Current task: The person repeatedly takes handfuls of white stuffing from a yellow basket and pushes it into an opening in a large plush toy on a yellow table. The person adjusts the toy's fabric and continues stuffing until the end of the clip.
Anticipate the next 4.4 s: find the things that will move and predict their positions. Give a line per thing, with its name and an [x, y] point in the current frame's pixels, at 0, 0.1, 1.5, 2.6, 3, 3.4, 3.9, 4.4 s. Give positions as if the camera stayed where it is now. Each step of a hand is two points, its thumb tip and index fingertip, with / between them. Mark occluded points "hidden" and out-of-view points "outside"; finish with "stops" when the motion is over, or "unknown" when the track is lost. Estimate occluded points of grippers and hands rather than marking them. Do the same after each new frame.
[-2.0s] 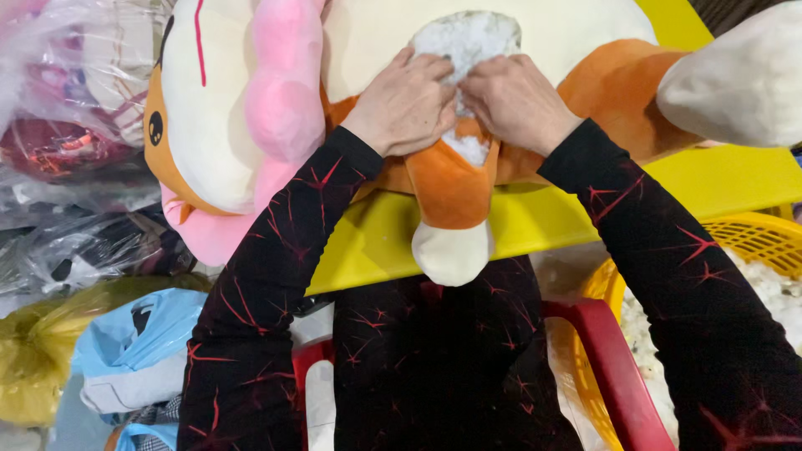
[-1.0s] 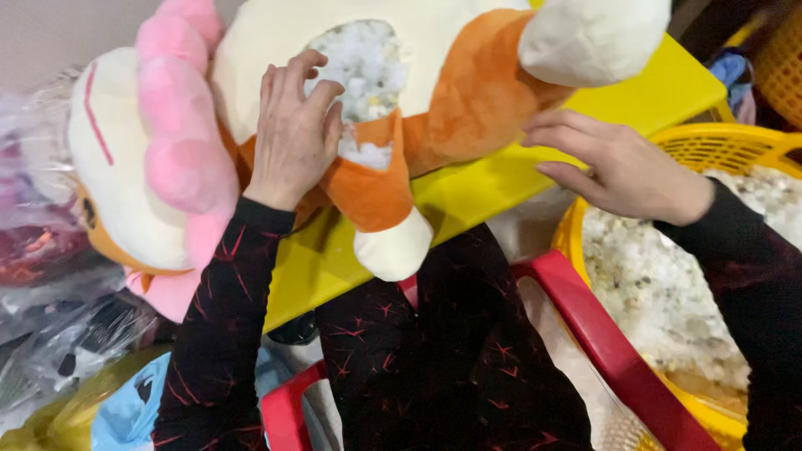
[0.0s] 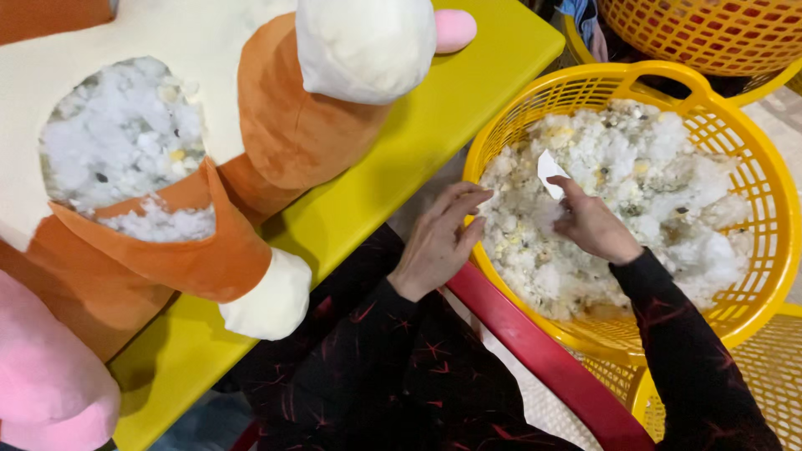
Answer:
large orange and cream plush lion with pink mane: [100, 157] [100, 157] [90, 140] [129, 125] [110, 145] stops
handful of white stuffing: [555, 218] [558, 212] [127, 123] hidden hidden hidden hidden hidden
left hand: [481, 223]/[487, 197] [501, 228]/[502, 193] [135, 179]/[110, 136] [167, 141]/[151, 105] [161, 134]/[151, 88] [359, 181]/[349, 134] [500, 273]/[501, 244] [519, 258]/[517, 204]
right hand: [557, 228]/[552, 180] [564, 228]/[558, 180] [191, 143]/[149, 112] [178, 124]/[185, 85] [262, 142]/[233, 105] [557, 212]/[551, 205] [485, 251]/[480, 236] [559, 240]/[557, 191]

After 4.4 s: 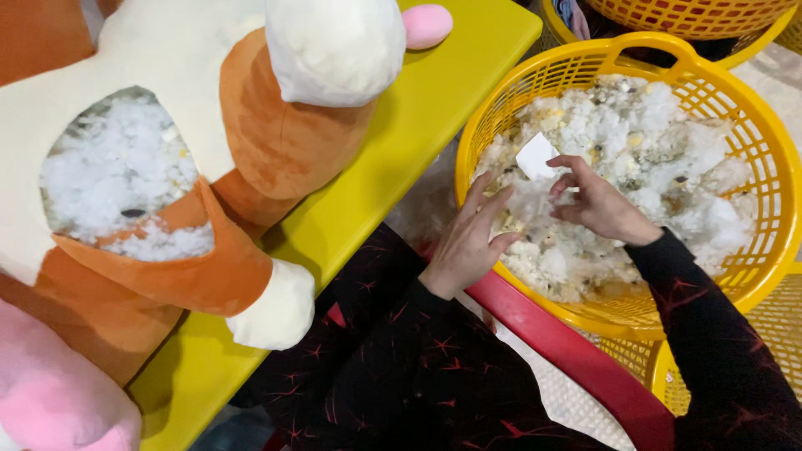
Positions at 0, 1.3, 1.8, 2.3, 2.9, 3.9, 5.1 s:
large orange and cream plush lion with pink mane: [98, 188] [98, 188] [78, 179] [99, 160] [97, 156] [123, 147] [85, 175]
handful of white stuffing: [534, 204] [416, 201] [72, 165] [97, 139] hidden hidden hidden
left hand: [517, 238]/[509, 185] [385, 230]/[393, 205] [104, 216]/[12, 155] [148, 190]/[117, 148] [138, 176]/[134, 161] [133, 143]/[103, 120] [428, 227]/[445, 202]
right hand: [555, 215]/[547, 167] [424, 225]/[412, 176] [125, 163]/[37, 115] [147, 169]/[112, 156] [167, 122]/[127, 108] [141, 123]/[121, 85] [543, 232]/[538, 217]

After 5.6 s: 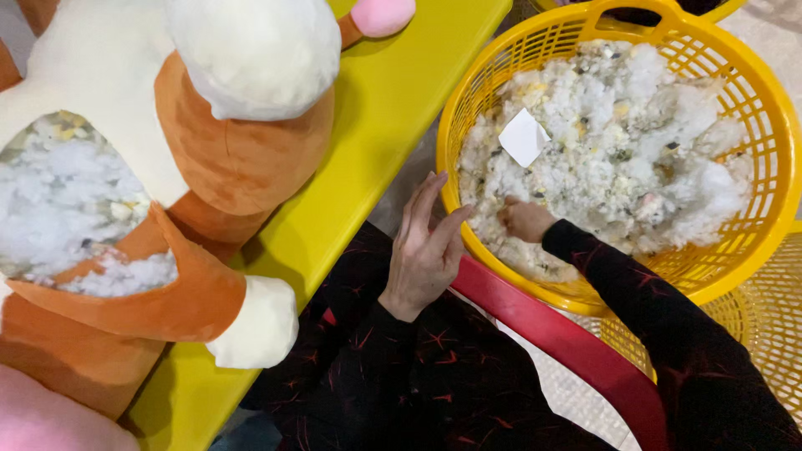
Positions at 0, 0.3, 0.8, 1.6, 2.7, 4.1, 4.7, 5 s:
large orange and cream plush lion with pink mane: [48, 219] [48, 219] [48, 219] [48, 219] outside [39, 162] [6, 198] [6, 198]
handful of white stuffing: hidden hidden [530, 198] outside outside hidden hidden hidden
left hand: [454, 227]/[469, 205] [457, 231]/[468, 209] [470, 232]/[476, 206] outside outside [96, 159]/[24, 125] [216, 256]/[189, 220] [429, 266]/[437, 238]
right hand: [508, 232]/[507, 220] [509, 232]/[498, 201] [532, 208]/[523, 206] [30, 234]/outside [85, 194]/outside [103, 160]/[44, 111] [473, 142]/[466, 131] [524, 247]/[520, 226]

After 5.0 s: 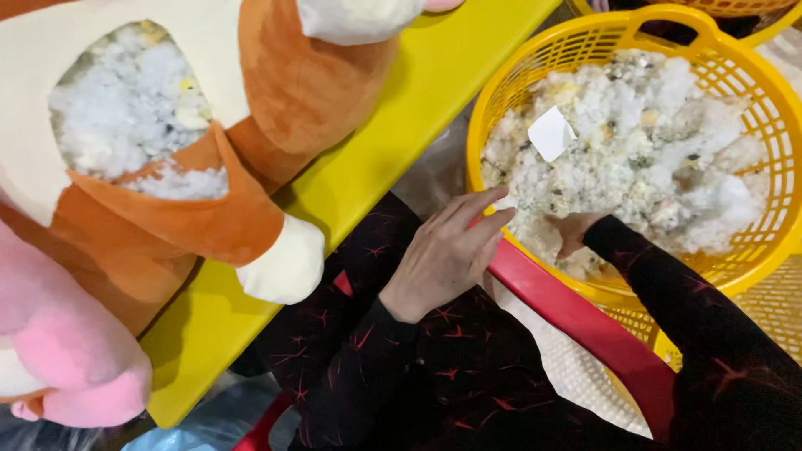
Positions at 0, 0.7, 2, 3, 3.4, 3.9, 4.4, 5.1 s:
large orange and cream plush lion with pink mane: [107, 125] [107, 125] [107, 125] [122, 117] [98, 107] [89, 121] [61, 138] [61, 146]
handful of white stuffing: hidden [613, 193] outside [145, 95] hidden hidden hidden hidden
left hand: [494, 238]/[508, 211] [554, 215]/[546, 182] [91, 127]/[34, 49] [170, 135]/[125, 107] [149, 103]/[125, 85] [82, 131]/[57, 81] [255, 253]/[188, 256] [270, 285]/[273, 248]
right hand: [551, 250]/[548, 230] [616, 180]/[612, 167] outside [199, 114]/[186, 83] [166, 101]/[121, 65] [234, 174]/[174, 128] [506, 213]/[497, 192] [425, 269]/[411, 255]

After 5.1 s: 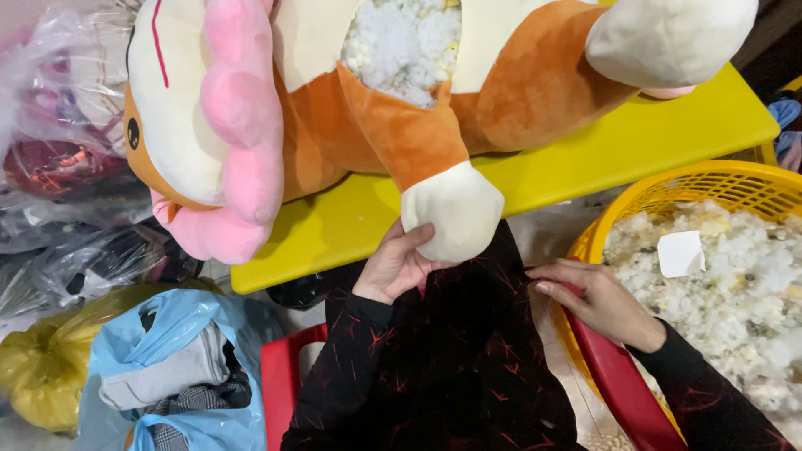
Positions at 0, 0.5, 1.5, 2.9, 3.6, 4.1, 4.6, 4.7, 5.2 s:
large orange and cream plush lion with pink mane: [373, 56] [380, 66] [406, 60] [406, 60] [391, 55] stops
handful of white stuffing: hidden hidden [628, 333] [449, 26] [415, 40] [409, 46] stops
left hand: [424, 226]/[435, 203] [436, 232]/[402, 192] [675, 327]/[687, 313] [399, 47]/outside [396, 77]/[400, 43] [415, 112]/[420, 80] [668, 283]/[685, 270] [671, 295]/[686, 283] [673, 280]/[685, 265]
right hand: [541, 289]/[530, 273] [579, 277]/[571, 261] [634, 343]/[634, 328] [492, 19]/[490, 1] [445, 75]/[442, 16] [487, 98]/[489, 50] [646, 328]/[648, 309] [620, 344]/[628, 306] [670, 330]/[669, 314]

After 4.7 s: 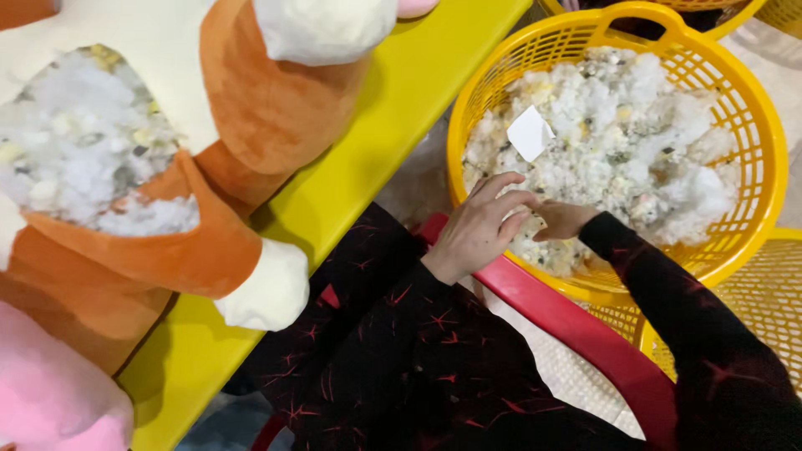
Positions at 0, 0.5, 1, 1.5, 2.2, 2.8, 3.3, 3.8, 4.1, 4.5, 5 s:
large orange and cream plush lion with pink mane: [63, 163] [63, 163] [63, 163] [63, 163] [70, 158] [52, 149] [61, 152] [92, 142] [79, 159] [52, 161] [90, 140]
handful of white stuffing: hidden [546, 207] [486, 155] [78, 186] [133, 205] [133, 195] [135, 201] [175, 182] [148, 199] [108, 229] [137, 211]
left hand: [522, 215]/[529, 197] [519, 197]/[522, 176] [414, 168]/[441, 136] [57, 200]/outside [86, 203]/[28, 216] [139, 216]/[110, 203] [121, 230]/[101, 206] [183, 250]/[177, 240] [179, 270]/[145, 247] [123, 266]/[52, 259] [125, 243]/[135, 220]
right hand: [530, 239]/[520, 201] [556, 210]/[550, 194] [505, 153]/[489, 128] [141, 175]/[89, 142] [182, 195]/[172, 186] [182, 193]/[148, 169] [162, 185]/[128, 172] [222, 256]/[199, 229] [206, 245]/[196, 212] [181, 293]/[76, 202] [179, 235]/[176, 220]

